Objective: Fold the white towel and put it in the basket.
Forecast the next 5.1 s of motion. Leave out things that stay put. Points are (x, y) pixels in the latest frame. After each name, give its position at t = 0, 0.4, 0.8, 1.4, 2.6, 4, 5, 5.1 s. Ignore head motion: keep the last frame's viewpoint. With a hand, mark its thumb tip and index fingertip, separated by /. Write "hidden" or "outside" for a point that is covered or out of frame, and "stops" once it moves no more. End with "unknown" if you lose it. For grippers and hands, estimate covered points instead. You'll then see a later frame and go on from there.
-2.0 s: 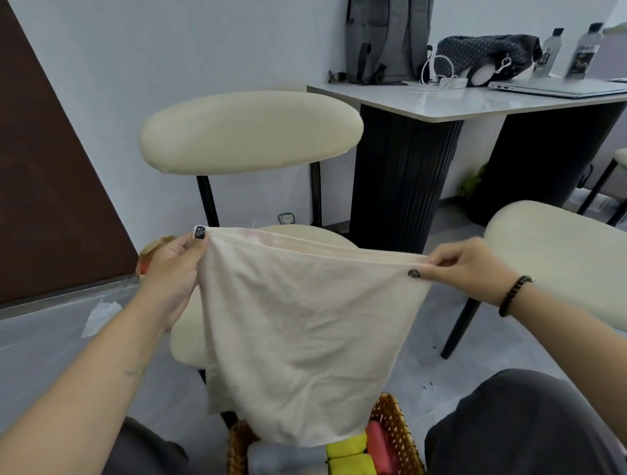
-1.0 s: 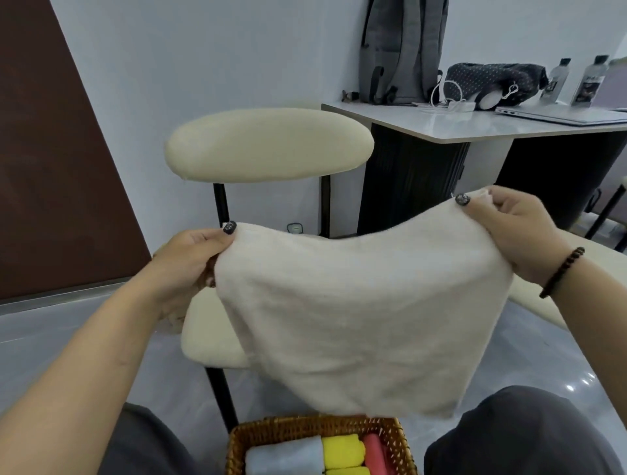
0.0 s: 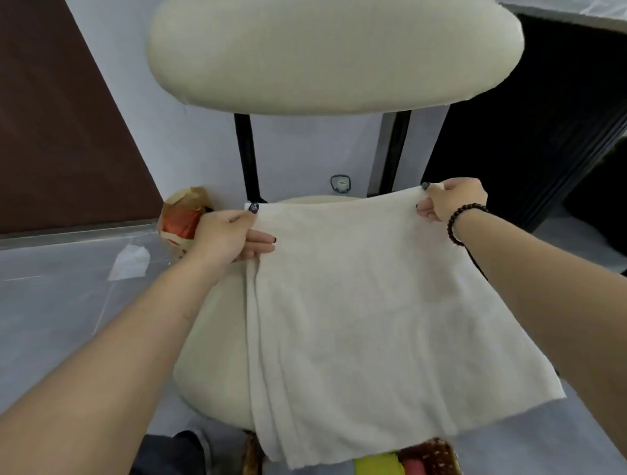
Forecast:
white towel with red stripe: (377, 323) (365, 310) (385, 311) (382, 319) (364, 321) (370, 332) (368, 325) (365, 325)
left hand: (252, 208)/(260, 218) (264, 249)/(261, 234) (277, 329)/(275, 328) (281, 327)/(261, 300) (246, 321)/(240, 302) (240, 417)/(231, 341) (254, 295)/(244, 302) (246, 291)/(234, 298)
right hand: (429, 184)/(427, 196) (374, 259)/(374, 239) (310, 443)/(311, 393) (309, 406)/(311, 402) (305, 434)/(306, 430) (527, 445)/(498, 390) (343, 421)/(335, 362) (344, 422)/(336, 360)

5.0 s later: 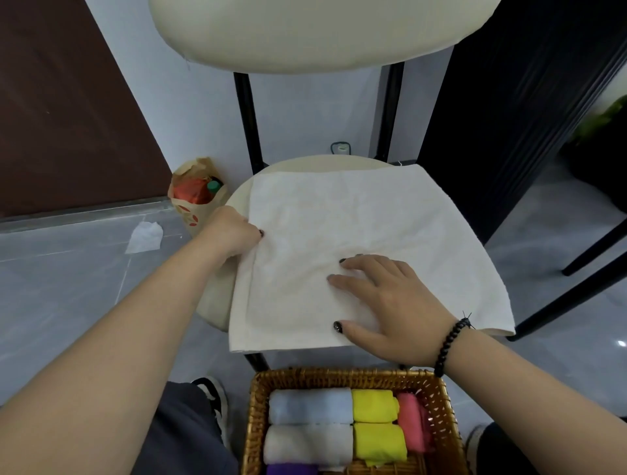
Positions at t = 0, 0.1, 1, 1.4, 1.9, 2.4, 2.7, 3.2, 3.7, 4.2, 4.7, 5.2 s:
white towel with red stripe: (362, 253) (360, 253) (349, 255) (346, 254) (348, 259) (348, 250) (351, 258) (353, 260) (345, 256) (342, 249) (343, 252) (364, 244)
left hand: (260, 235)/(251, 241) (253, 232)/(242, 236) (280, 236)/(260, 208) (320, 212)/(306, 190) (333, 193)/(328, 173) (352, 233)/(329, 205) (316, 253)/(299, 218) (301, 247)/(278, 219) (268, 210)/(254, 195) (317, 162)/(316, 135) (322, 258)/(282, 223) (321, 242)/(309, 210)
right hand: (339, 324)/(334, 283) (340, 325)/(334, 282) (393, 244)/(402, 212) (354, 217)/(343, 198) (376, 184)/(385, 167) (375, 221)/(378, 199) (421, 247)/(428, 221) (420, 263)/(423, 236) (436, 243)/(421, 239) (375, 271)/(361, 270) (384, 246)/(379, 217) (386, 261)/(396, 227)

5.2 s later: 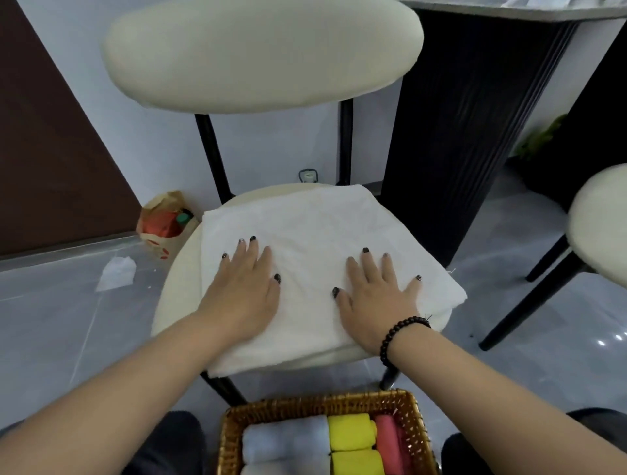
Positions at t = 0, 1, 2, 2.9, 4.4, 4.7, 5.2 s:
white towel with red stripe: (318, 269) (309, 270) (294, 278) (289, 261) (290, 253) (290, 249) (296, 255)
left hand: (277, 270)/(266, 239) (220, 356)/(254, 335) (175, 253)/(178, 255) (184, 229)/(180, 233) (198, 223)/(196, 207) (262, 251)/(250, 227) (219, 260)/(203, 233)
right hand: (338, 284)/(348, 250) (330, 354)/(316, 310) (437, 254)/(421, 253) (381, 203)/(375, 206) (362, 190)/(368, 188) (280, 247)/(279, 233) (371, 241)/(381, 219)

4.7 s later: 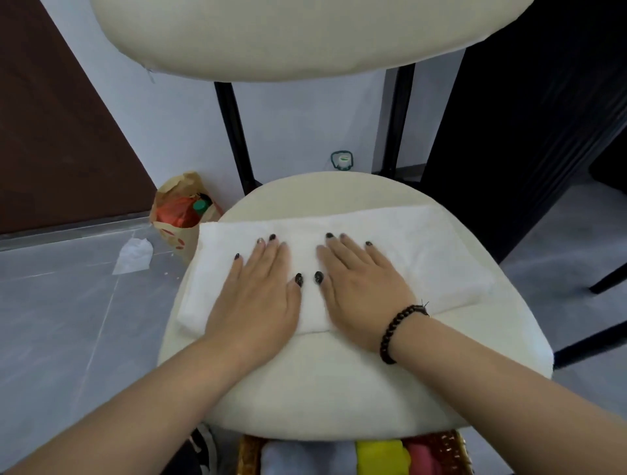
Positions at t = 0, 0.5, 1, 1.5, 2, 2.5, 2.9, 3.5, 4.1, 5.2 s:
white towel with red stripe: (333, 266) (338, 272) (330, 269) (329, 269) (331, 268) (309, 280) (324, 269) (337, 288) (331, 306) (329, 297)
left hand: (297, 271)/(281, 233) (243, 275)/(223, 237) (278, 252)/(265, 218) (295, 273)/(276, 235) (274, 232)/(253, 217) (253, 258)/(225, 270) (324, 322)/(309, 267) (288, 340)/(293, 294) (284, 428)/(298, 404) (292, 356)/(278, 353)
right hand: (323, 269)/(317, 243) (439, 261)/(447, 227) (351, 240)/(359, 208) (313, 274)/(321, 236) (354, 295)/(358, 252) (325, 264)/(361, 221) (331, 244)/(325, 184) (386, 421)/(374, 348) (420, 437)/(410, 393) (406, 350)/(384, 348)

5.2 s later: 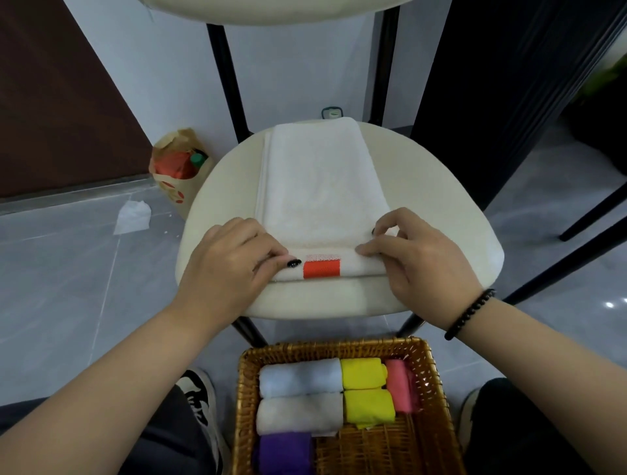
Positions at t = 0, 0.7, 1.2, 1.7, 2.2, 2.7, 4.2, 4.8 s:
white towel with red stripe: (319, 206) (317, 212) (314, 214) (314, 212) (314, 220) (316, 220) (320, 232) (330, 239)
left hand: (290, 250)/(278, 253) (276, 261)/(284, 245) (283, 238)/(269, 243) (275, 261)/(275, 236) (280, 227)/(279, 243) (300, 276)/(291, 232) (307, 233)/(295, 243) (311, 212)/(296, 243)
right hand: (383, 246)/(365, 248) (374, 251)/(361, 241) (370, 234)/(372, 237) (369, 250)/(364, 233) (360, 221)/(364, 223) (355, 260)/(360, 228) (341, 231)/(336, 226) (358, 233)/(375, 249)

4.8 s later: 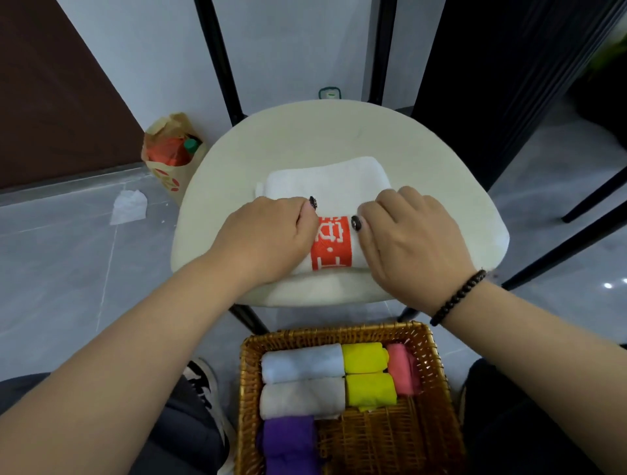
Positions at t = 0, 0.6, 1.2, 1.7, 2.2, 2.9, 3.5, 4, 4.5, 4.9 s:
white towel with red stripe: (329, 223) (341, 217) (352, 230) (351, 228) (353, 215) (368, 205) (369, 264) (396, 327) (380, 388) (372, 403)
left hand: (309, 196)/(294, 228) (324, 200)/(309, 222) (342, 215)/(325, 223) (328, 214)/(318, 222) (335, 189)/(320, 198) (338, 187)/(342, 181) (381, 272)/(387, 299) (382, 361)/(379, 317) (361, 392)/(360, 372) (350, 400)/(342, 392)
right hand: (359, 217)/(376, 233) (360, 196)/(383, 224) (363, 181)/(393, 210) (355, 176)/(382, 213) (366, 165)/(387, 197) (391, 225)/(394, 185) (396, 325)/(420, 257) (471, 295)/(457, 283) (408, 381)/(399, 356) (391, 398)/(396, 392)

